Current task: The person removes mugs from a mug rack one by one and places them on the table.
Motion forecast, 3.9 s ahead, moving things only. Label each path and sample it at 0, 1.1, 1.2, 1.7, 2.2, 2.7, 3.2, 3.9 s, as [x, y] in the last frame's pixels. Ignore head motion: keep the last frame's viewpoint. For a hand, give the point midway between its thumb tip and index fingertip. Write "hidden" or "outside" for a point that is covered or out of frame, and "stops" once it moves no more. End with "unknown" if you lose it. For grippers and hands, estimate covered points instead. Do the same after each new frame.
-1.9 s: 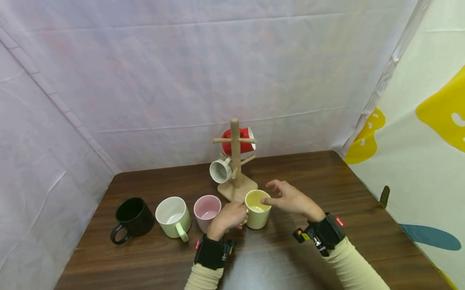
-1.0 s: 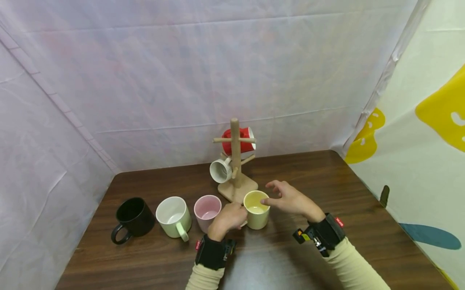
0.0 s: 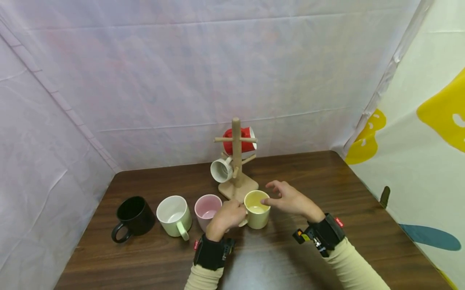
left hand: [243, 212] [240, 207] [240, 207] [239, 203] [232, 195] [221, 192] [218, 189] [219, 188]
right hand: [261, 194] [261, 195] [261, 195] [259, 193] [249, 189] [234, 182] [234, 179] [237, 179]

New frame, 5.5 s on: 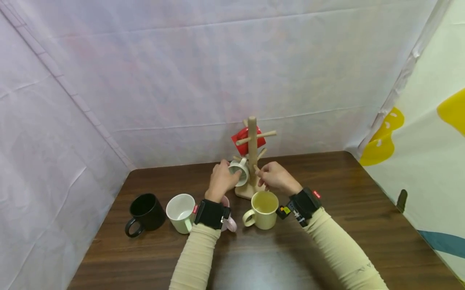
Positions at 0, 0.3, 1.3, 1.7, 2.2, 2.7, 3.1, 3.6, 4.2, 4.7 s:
white ribbed mug: [240, 172] [241, 173] [242, 173] [242, 173] [241, 174] [241, 173] [240, 172] [238, 172] [234, 171] [229, 171]
right hand: [255, 177] [257, 175] [266, 185] [268, 186] [267, 187] [268, 189] [269, 188] [269, 189] [267, 191] [265, 190]

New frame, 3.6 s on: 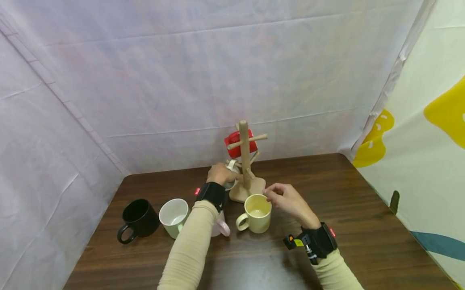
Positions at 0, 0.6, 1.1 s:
left hand: [232, 177] [226, 175] [219, 176]

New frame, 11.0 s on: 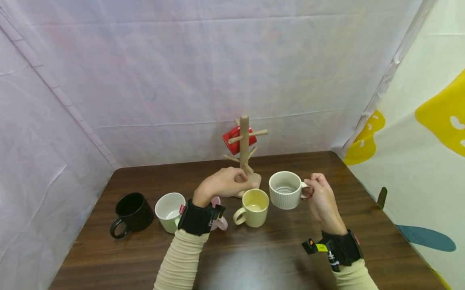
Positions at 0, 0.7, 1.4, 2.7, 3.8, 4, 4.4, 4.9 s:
left hand: [249, 184] [250, 186] [250, 188] [246, 189] [243, 192] stops
right hand: [306, 179] [306, 181] [306, 182] [305, 185] [304, 188] [304, 189] stops

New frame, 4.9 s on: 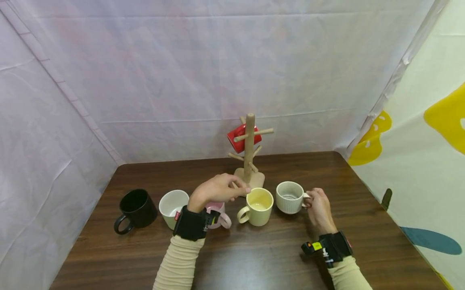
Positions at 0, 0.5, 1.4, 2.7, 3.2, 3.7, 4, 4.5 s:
left hand: [246, 192] [245, 192] [246, 191] [244, 193] [242, 193] [239, 193] [235, 193] [229, 192]
right hand: [308, 192] [308, 195] [309, 196] [306, 198] [306, 187] [297, 178] [285, 173] [260, 170]

